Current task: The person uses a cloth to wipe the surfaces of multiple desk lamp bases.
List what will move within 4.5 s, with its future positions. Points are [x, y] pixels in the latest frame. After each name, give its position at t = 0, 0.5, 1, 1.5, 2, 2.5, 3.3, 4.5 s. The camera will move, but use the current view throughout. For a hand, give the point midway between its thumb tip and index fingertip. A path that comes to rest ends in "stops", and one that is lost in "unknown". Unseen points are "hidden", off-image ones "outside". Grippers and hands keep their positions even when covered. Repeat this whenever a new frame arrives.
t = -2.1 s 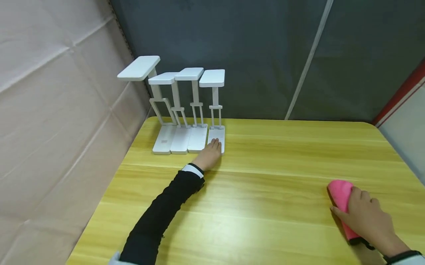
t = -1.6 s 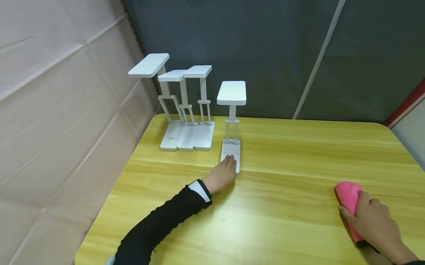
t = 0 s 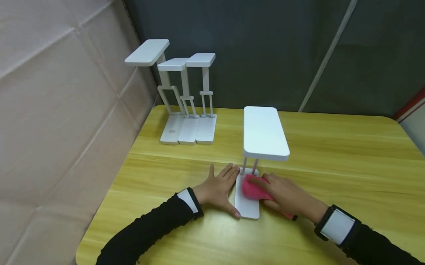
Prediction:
pink cleaning cloth: [262, 192] [270, 224] [250, 185] [259, 216] [264, 185] [272, 219] [271, 176] [277, 183]
right hand: [257, 192] [263, 224] [247, 186] [255, 217] [262, 187] [265, 218] [270, 173] [275, 183]

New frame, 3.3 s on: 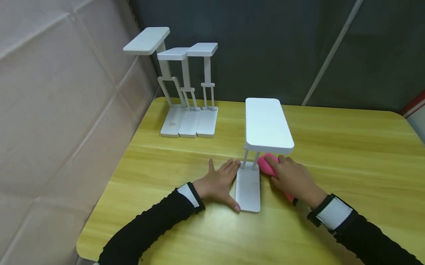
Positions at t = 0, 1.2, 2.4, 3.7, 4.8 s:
pink cleaning cloth: [273, 171] [279, 178] [277, 225] [243, 228] [255, 181]
right hand: [272, 168] [277, 178] [273, 224] [246, 230] [252, 179]

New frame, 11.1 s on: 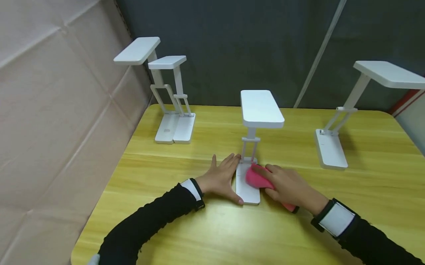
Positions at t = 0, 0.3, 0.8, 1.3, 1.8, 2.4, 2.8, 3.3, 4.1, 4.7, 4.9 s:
pink cleaning cloth: [265, 183] [271, 202] [251, 172] [248, 184] [265, 209] [266, 187] [273, 217] [247, 173] [270, 220] [271, 191] [274, 206]
right hand: [262, 180] [264, 199] [248, 173] [249, 186] [257, 205] [263, 184] [264, 210] [248, 174] [261, 213] [269, 190] [269, 204]

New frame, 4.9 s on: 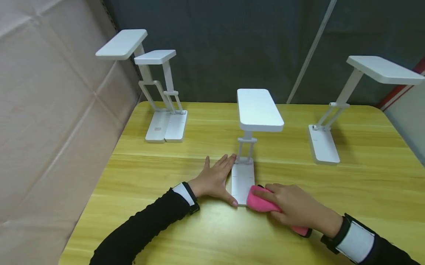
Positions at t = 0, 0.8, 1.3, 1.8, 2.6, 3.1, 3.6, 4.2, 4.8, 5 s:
pink cleaning cloth: [270, 204] [263, 163] [267, 194] [272, 171] [266, 200] [242, 230] [257, 222] [235, 219] [264, 221] [263, 226]
right hand: [264, 203] [266, 165] [271, 196] [273, 173] [270, 202] [242, 228] [256, 221] [238, 219] [264, 219] [258, 222]

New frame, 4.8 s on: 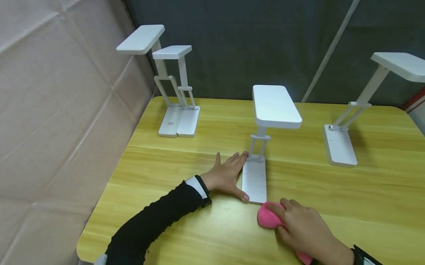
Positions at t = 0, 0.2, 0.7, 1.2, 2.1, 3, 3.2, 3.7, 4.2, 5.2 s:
pink cleaning cloth: [275, 220] [274, 225] [256, 219] [294, 213] [282, 215] [281, 197] [287, 210] [269, 179] [283, 216] [279, 213]
right hand: [275, 218] [269, 221] [258, 217] [293, 207] [283, 208] [281, 195] [282, 202] [268, 173] [272, 203] [272, 203]

